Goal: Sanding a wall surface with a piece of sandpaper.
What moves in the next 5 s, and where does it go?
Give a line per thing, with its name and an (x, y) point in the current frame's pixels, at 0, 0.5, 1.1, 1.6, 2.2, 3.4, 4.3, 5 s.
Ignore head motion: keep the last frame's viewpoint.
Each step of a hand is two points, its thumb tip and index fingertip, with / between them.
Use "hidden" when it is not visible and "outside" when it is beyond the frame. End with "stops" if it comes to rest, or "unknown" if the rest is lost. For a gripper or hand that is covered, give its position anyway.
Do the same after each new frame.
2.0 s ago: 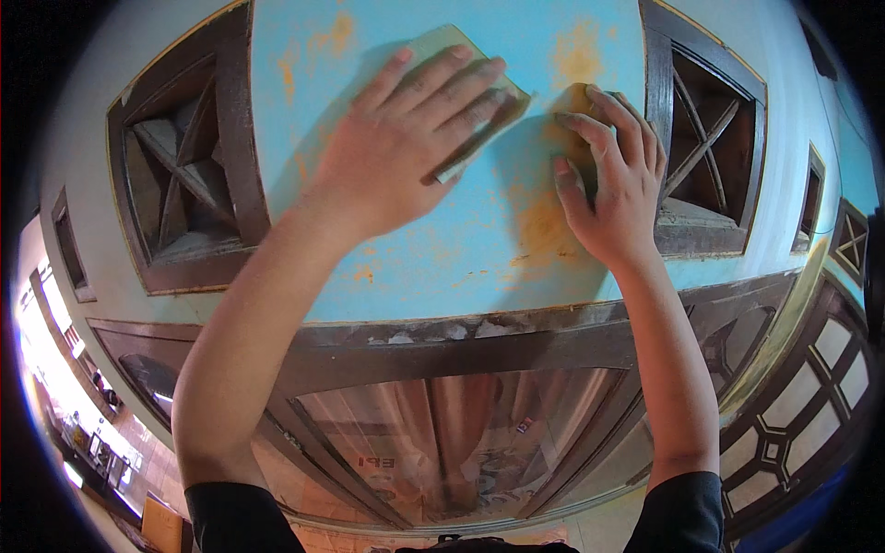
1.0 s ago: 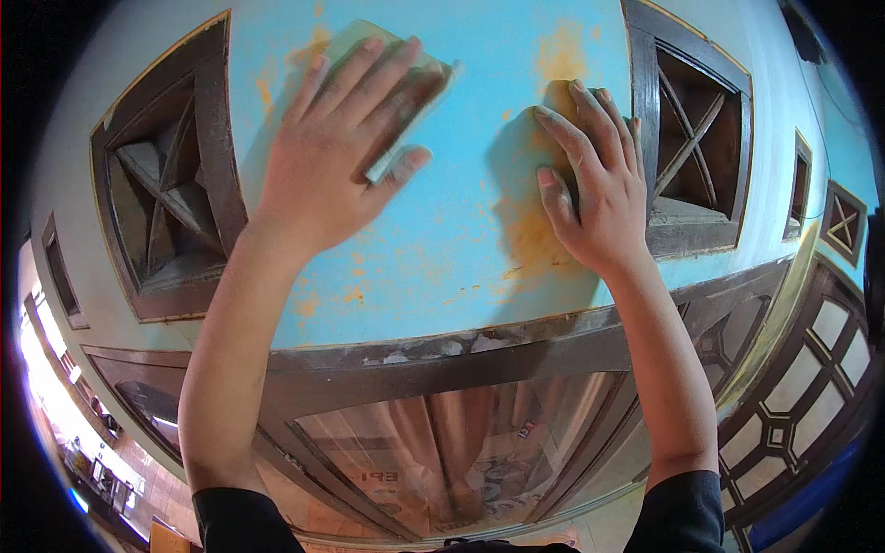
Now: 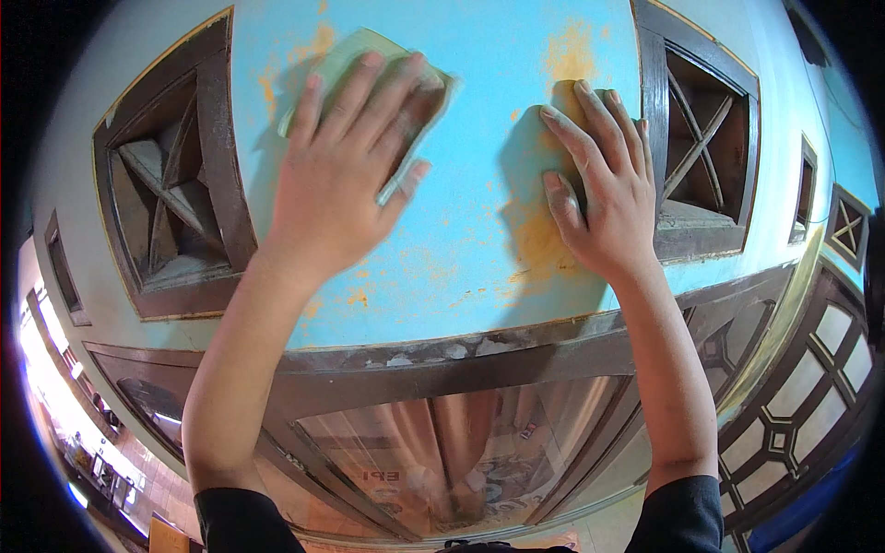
folded olive-green sandpaper sheet: (371, 105) (402, 125) (369, 0) (334, 12) (454, 84) (365, 9) (443, 217) (465, 52)
left hand: (417, 167)/(432, 106) (429, 184)/(441, 121) (425, 33)/outside (401, 39)/outside (475, 133)/(489, 77) (401, 40)/outside (456, 267)/(484, 201) (492, 93)/(492, 35)

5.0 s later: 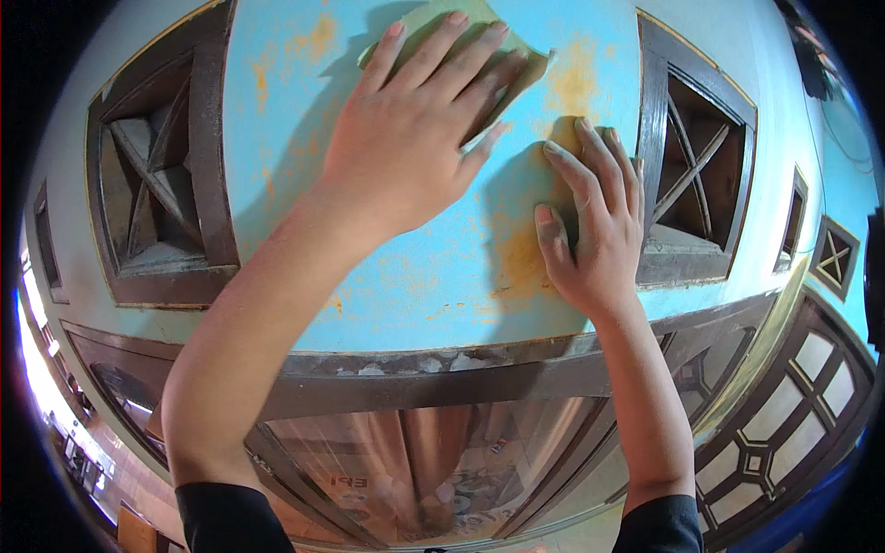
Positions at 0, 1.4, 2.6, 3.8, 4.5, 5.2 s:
folded olive-green sandpaper sheet: (459, 58) (453, 182) (474, 177) (387, 17) (429, 12) (392, 8)
left hand: (483, 102)/(489, 42) (443, 250)/(485, 195) (488, 249)/(510, 173) (410, 70)/(415, 10) (453, 55)/(451, 2) (432, 28)/outside
right hand: (548, 208)/(550, 149) (600, 221)/(588, 159) (591, 245)/(606, 160) (557, 227)/(555, 177) (560, 215)/(561, 171) (625, 209)/(634, 167)

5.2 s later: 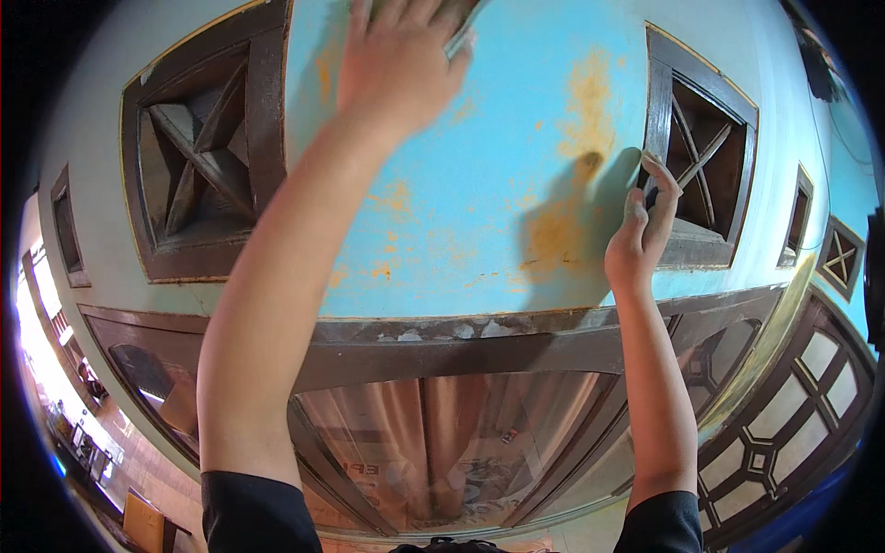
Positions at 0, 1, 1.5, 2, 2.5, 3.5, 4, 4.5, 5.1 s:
folded olive-green sandpaper sheet: (431, 14) (473, 88) (470, 157) (471, 164) (475, 164) (456, 136) (504, 31) (470, 34) (444, 28)
left hand: (468, 34)/outside (485, 133)/(489, 100) (412, 200)/(431, 188) (392, 241)/(419, 205) (397, 249)/(417, 205) (384, 195)/(394, 173) unknown
right hand: (634, 197)/(642, 159) (625, 206)/(629, 167) (513, 250)/(518, 192) (480, 240)/(464, 182) (497, 238)/(461, 186) (471, 203)/(412, 159) (509, 64)/(488, 18) (461, 81)/(429, 38) (438, 53)/outside

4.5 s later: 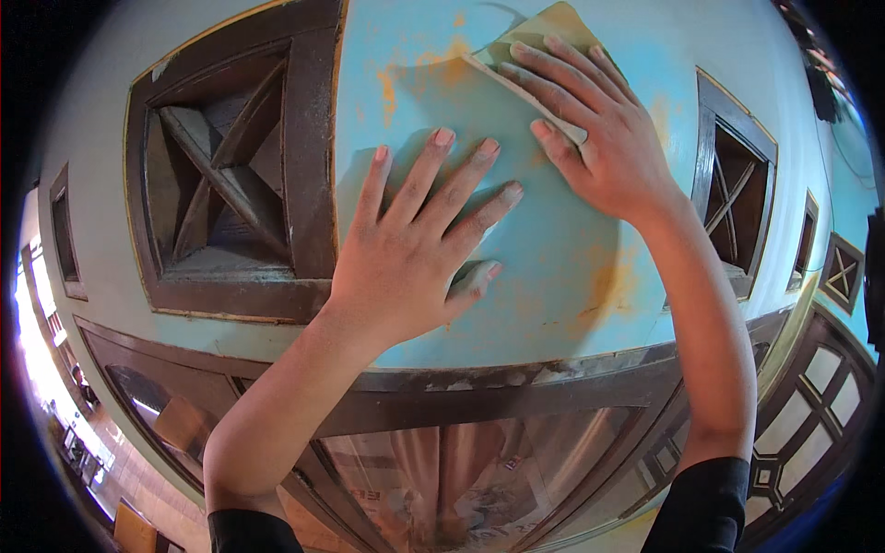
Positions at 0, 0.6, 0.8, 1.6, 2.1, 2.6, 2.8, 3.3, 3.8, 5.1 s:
folded olive-green sandpaper sheet: (550, 69) (524, 59) (614, 48) (629, 61) (654, 64) (629, 43) (535, 65) (553, 49) (629, 76) (574, 202)
right hand: (535, 119)/(506, 67) (516, 85)/(494, 19) (569, 44)/outside (593, 89)/(595, 75) (603, 65)/(596, 9) (587, 46)/outside (510, 96)/(485, 40) (533, 74)/(515, 12) (587, 86)/(570, 25) (578, 242)/(540, 197)

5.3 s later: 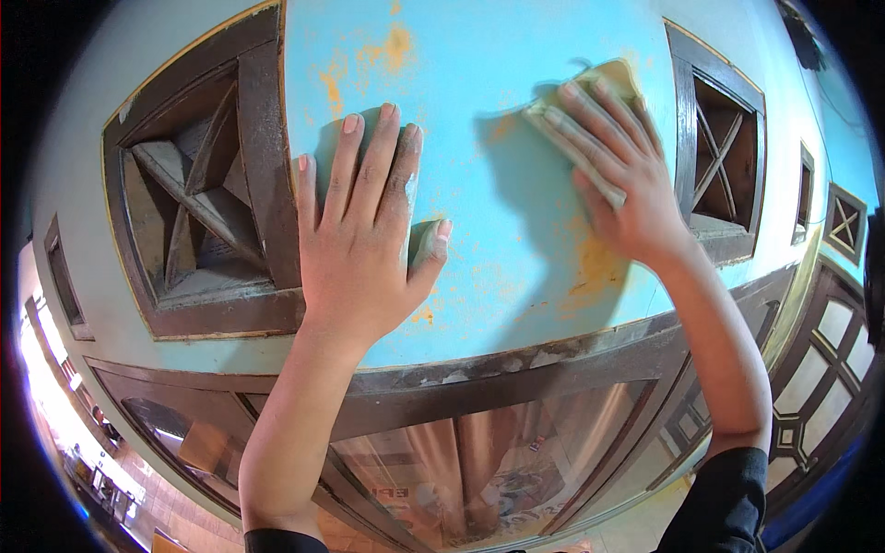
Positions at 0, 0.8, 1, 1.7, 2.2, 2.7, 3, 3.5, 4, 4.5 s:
folded olive-green sandpaper sheet: (595, 127) (543, 172) (587, 83) (558, 28) (518, 38) (516, 43) (508, 68) (565, 35) (513, 91) (568, 67)
right hand: (575, 181)/(538, 125) (562, 219)/(507, 171) (572, 129)/(536, 83) (520, 41)/outside (495, 68)/(461, 9) (501, 69)/(468, 13) (504, 93)/(466, 31) (525, 73)/(497, 18) (508, 129)/(470, 80) (537, 108)/(507, 55)

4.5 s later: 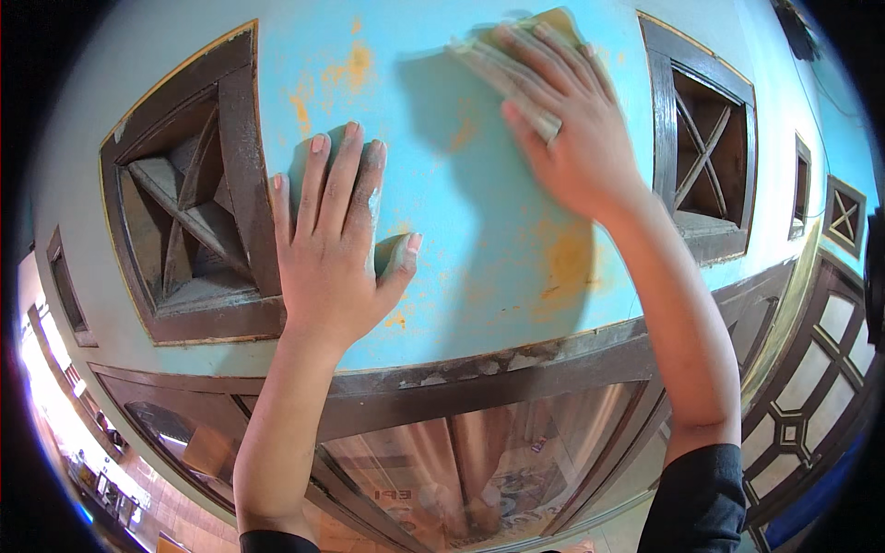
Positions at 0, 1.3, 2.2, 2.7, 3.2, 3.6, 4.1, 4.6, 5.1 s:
folded olive-green sandpaper sheet: (532, 69) (504, 145) (545, 152) (495, 224) (511, 210) (497, 233) (508, 267) (518, 208) (530, 192)
right hand: (504, 112)/(469, 62) (507, 183)/(465, 128) (527, 212)/(484, 159) (517, 265)/(462, 224) (534, 246)/(481, 206) (523, 265)/(467, 230) (529, 298)/(467, 279) (544, 241)/(480, 210) (546, 232)/(486, 203)

